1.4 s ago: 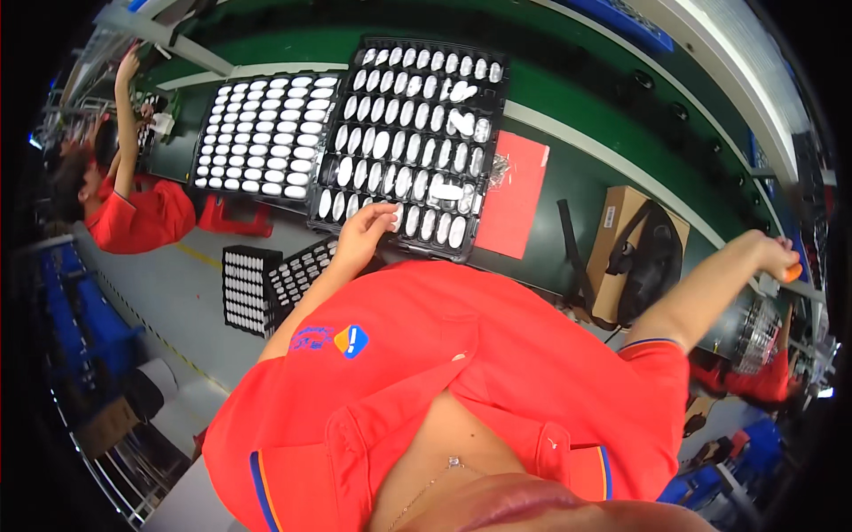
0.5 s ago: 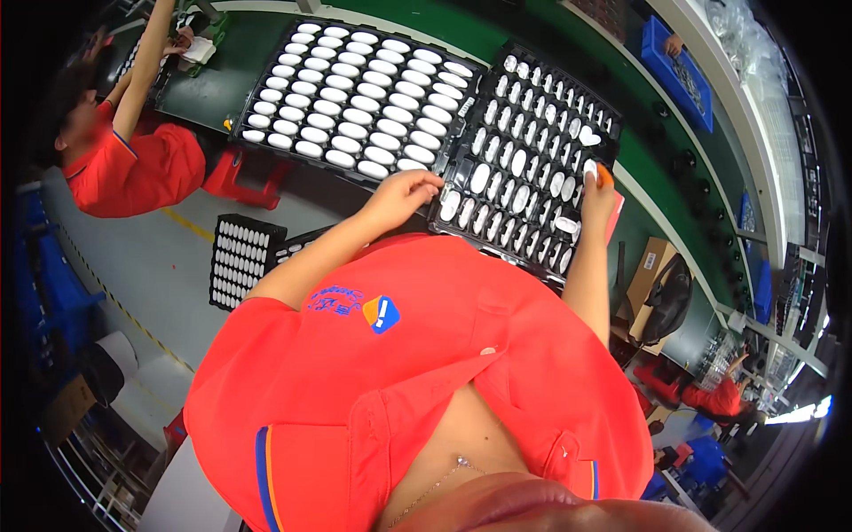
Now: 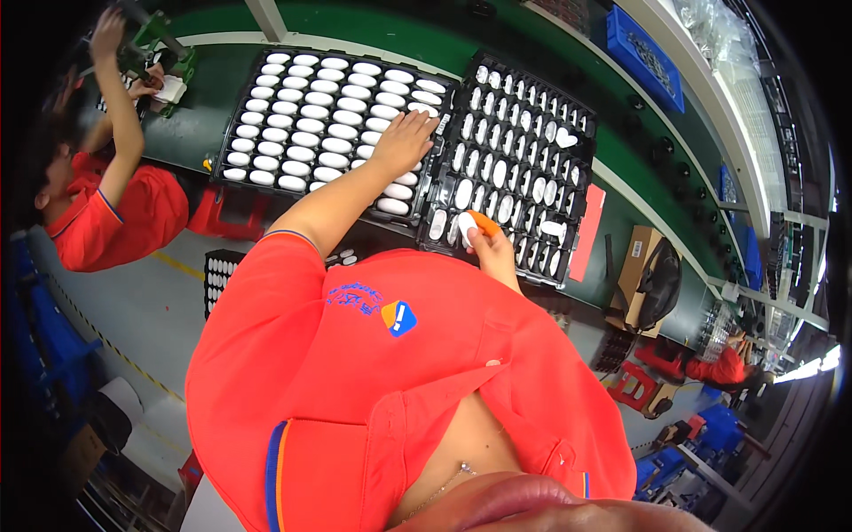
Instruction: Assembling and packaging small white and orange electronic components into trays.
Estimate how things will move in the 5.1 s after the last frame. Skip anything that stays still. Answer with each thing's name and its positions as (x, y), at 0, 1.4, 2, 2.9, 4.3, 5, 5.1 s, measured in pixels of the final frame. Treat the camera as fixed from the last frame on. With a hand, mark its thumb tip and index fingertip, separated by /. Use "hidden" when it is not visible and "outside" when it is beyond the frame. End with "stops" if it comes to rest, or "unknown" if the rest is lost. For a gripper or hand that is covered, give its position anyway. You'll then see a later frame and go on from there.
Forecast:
white oval plastic insert: (467, 229) (477, 178) (469, 189) (459, 197) (459, 200) (458, 206) (459, 207)
left hand: (429, 141)/(434, 118) (464, 214)/(462, 178) (454, 205)/(453, 174) (453, 216)/(455, 183) (449, 207)/(456, 178) (448, 212)/(457, 185) (449, 213)/(458, 185)
right hand: (469, 229)/(469, 215) (484, 183)/(480, 161) (485, 191)/(490, 170) (474, 199)/(478, 193) (472, 206)/(471, 191) (465, 216)/(462, 199) (463, 215)/(462, 198)

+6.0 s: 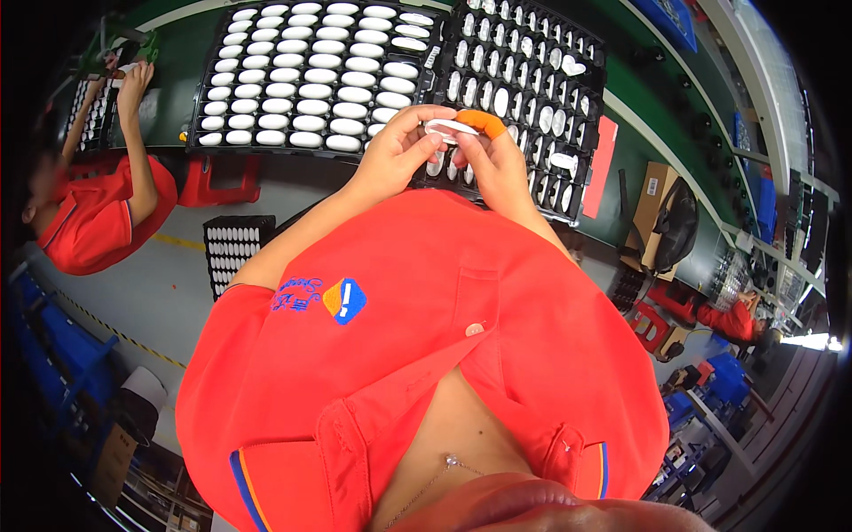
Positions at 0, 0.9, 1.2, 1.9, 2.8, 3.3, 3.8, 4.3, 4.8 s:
white oval plastic shell: (450, 129) (443, 155) (447, 165) (444, 147) (409, 59) (412, 56) (412, 56) hidden hidden
white oval plastic insert: (453, 128) (447, 151) (450, 161) (447, 144) (409, 59) (412, 56) (412, 56) hidden hidden
left hand: (439, 134)/(448, 114) (441, 150)/(441, 143) (445, 157)/(442, 152) (442, 141)/(444, 146) (399, 57)/(396, 62) (401, 62)/(398, 51) (401, 95)/(406, 82) (533, 100)/(567, 80) unknown
right hand: (460, 137)/(460, 117) (457, 147)/(454, 143) (461, 153)/(455, 146) (464, 141)/(452, 136) (467, 167)/(468, 144) (475, 168)/(474, 147) (544, 174)/(541, 162) (561, 202)/(560, 189) (584, 200)/(580, 186)

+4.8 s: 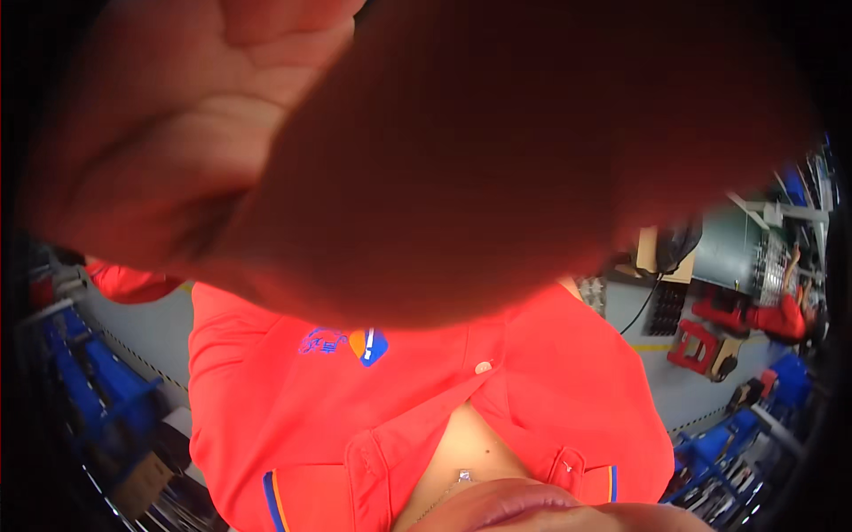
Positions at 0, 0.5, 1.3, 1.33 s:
right hand: (517, 206)/(511, 193) (566, 192)/(560, 179) (675, 204)/(693, 206) (674, 202)/(690, 203)

